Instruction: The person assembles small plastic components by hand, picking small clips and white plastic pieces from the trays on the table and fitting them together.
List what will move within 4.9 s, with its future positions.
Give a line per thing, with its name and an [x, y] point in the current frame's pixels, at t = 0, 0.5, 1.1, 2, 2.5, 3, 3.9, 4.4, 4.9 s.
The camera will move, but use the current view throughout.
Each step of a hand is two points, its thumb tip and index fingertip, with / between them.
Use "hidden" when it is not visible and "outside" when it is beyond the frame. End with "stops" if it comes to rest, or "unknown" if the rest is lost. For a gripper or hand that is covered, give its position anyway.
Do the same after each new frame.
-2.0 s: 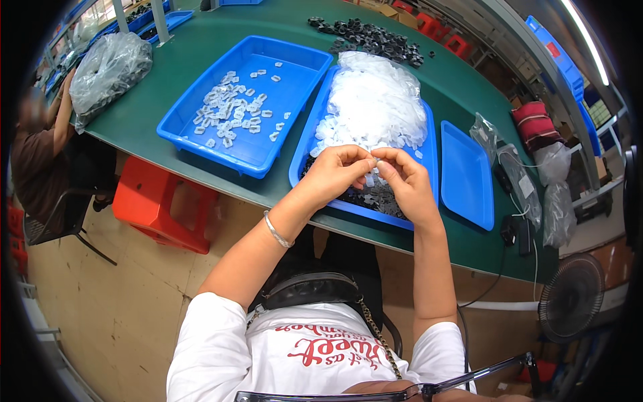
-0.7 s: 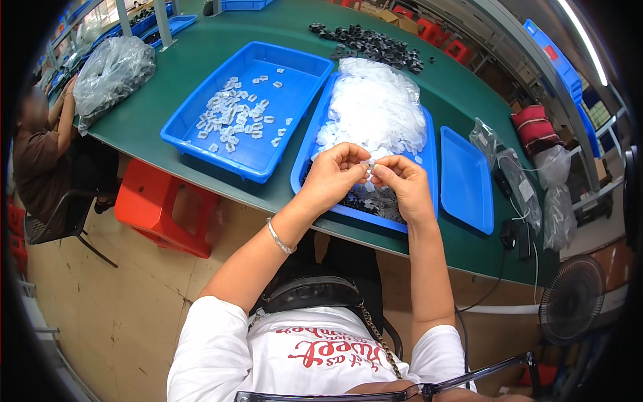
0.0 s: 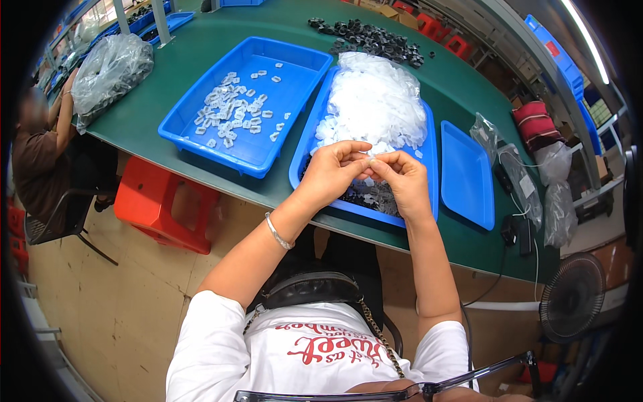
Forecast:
left hand: [367, 160]/[370, 149] [364, 158]/[368, 148] [357, 147]/[363, 140] [362, 173]/[368, 166] [365, 175]/[365, 172] [371, 149]/[370, 152] [362, 144]/[364, 146] [360, 147]/[361, 147] [364, 150]/[361, 146]
right hand: [376, 161]/[374, 161] [379, 161]/[375, 159] [384, 161]/[381, 160] [375, 203]/[376, 195] [378, 200]/[376, 193] [367, 201]/[368, 196] [378, 156]/[373, 155] stops

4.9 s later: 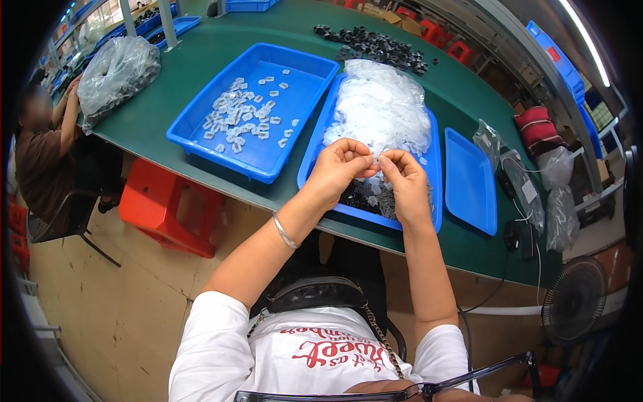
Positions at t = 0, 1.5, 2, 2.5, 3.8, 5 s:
small translucent white plastic piece: [375, 162] [376, 169] [374, 166] [376, 169] [385, 168] [388, 169]
left hand: [370, 157]/[367, 153] [378, 170]/[378, 162] [373, 166]/[375, 158] [372, 168]/[376, 160] [383, 168]/[382, 159] [383, 168]/[385, 158]
right hand: [382, 159]/[380, 158] [376, 205]/[377, 197] [381, 201]/[380, 197] [392, 178]/[388, 173] [393, 169]/[390, 169] [394, 172]/[391, 170]

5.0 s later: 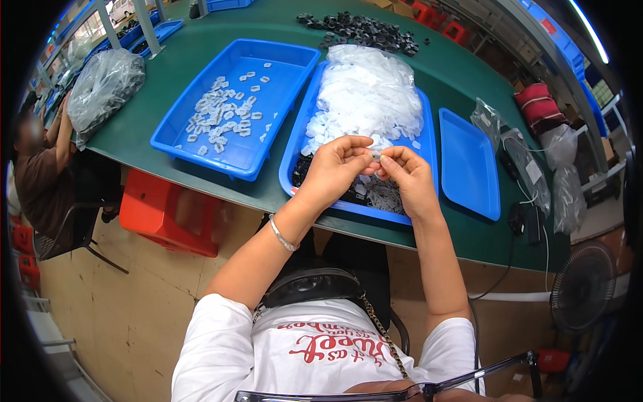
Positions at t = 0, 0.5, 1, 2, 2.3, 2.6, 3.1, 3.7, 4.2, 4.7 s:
left hand: [370, 156]/[372, 144] [368, 156]/[372, 146] [367, 156]/[372, 148] [361, 189]/[364, 181] [366, 183]/[366, 180] [361, 151]/[360, 154] [353, 144]/[359, 142] [359, 156]/[364, 147] stops
right hand: [382, 159]/[379, 157] [383, 158]/[380, 157] [382, 158]/[381, 158] [376, 162]/[376, 160] [377, 164]/[378, 160] [367, 175]/[369, 172] [354, 198]/[360, 192] [375, 165]/[376, 161] [374, 161]/[372, 156] [371, 161]/[373, 149]

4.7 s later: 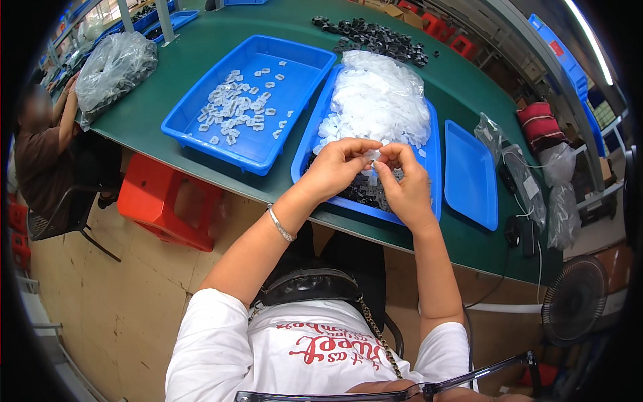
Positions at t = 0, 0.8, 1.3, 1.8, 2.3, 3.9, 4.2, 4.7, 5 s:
right hand: [381, 165]/[385, 153] [381, 163]/[391, 153] [383, 163]/[392, 149] [374, 189]/[374, 180] [380, 186]/[384, 186] [383, 168]/[383, 169] stops

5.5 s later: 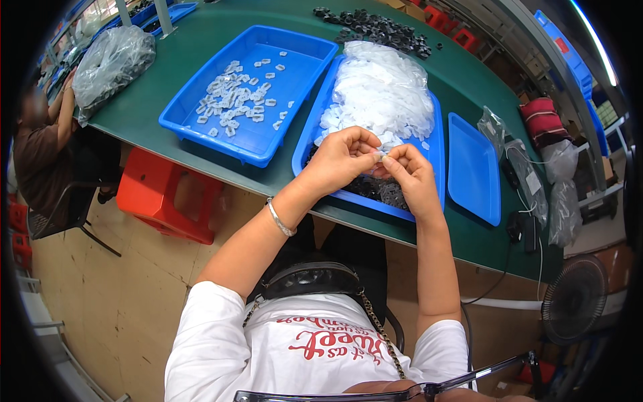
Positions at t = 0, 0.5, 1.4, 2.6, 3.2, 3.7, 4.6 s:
small translucent white plastic piece: hidden hidden hidden hidden hidden [381, 157] [377, 143]
left hand: [379, 156]/[377, 146] [377, 154]/[379, 141] [375, 151]/[377, 142] [359, 154]/[357, 152] [367, 143]/[373, 138] [375, 153]/[378, 150] [371, 143]/[372, 138]
right hand: [387, 159]/[386, 160] [385, 159]/[385, 162] [387, 158]/[385, 160] [368, 179]/[369, 175] [376, 175]/[374, 170] [391, 160]/[389, 155] [386, 146]/[381, 144]

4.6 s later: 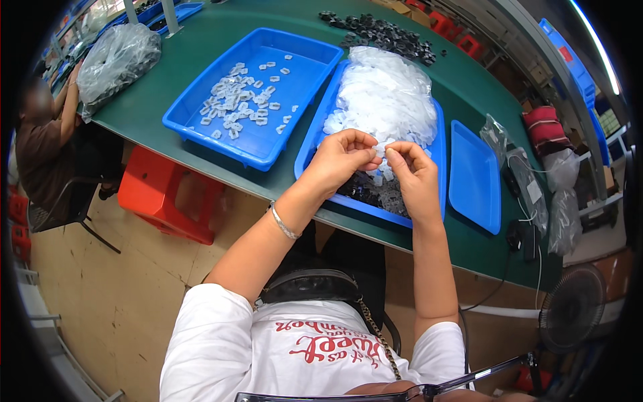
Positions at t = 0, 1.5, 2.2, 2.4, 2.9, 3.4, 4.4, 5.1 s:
left hand: [374, 150]/[375, 145] [372, 151]/[373, 145] [378, 157]/[379, 151] [377, 157]/[379, 151] [381, 161]/[382, 153] [380, 160]/[378, 154] [376, 165]/[374, 157] [376, 160]/[375, 152]
right hand: [389, 154]/[384, 151] [388, 161]/[386, 156] stops

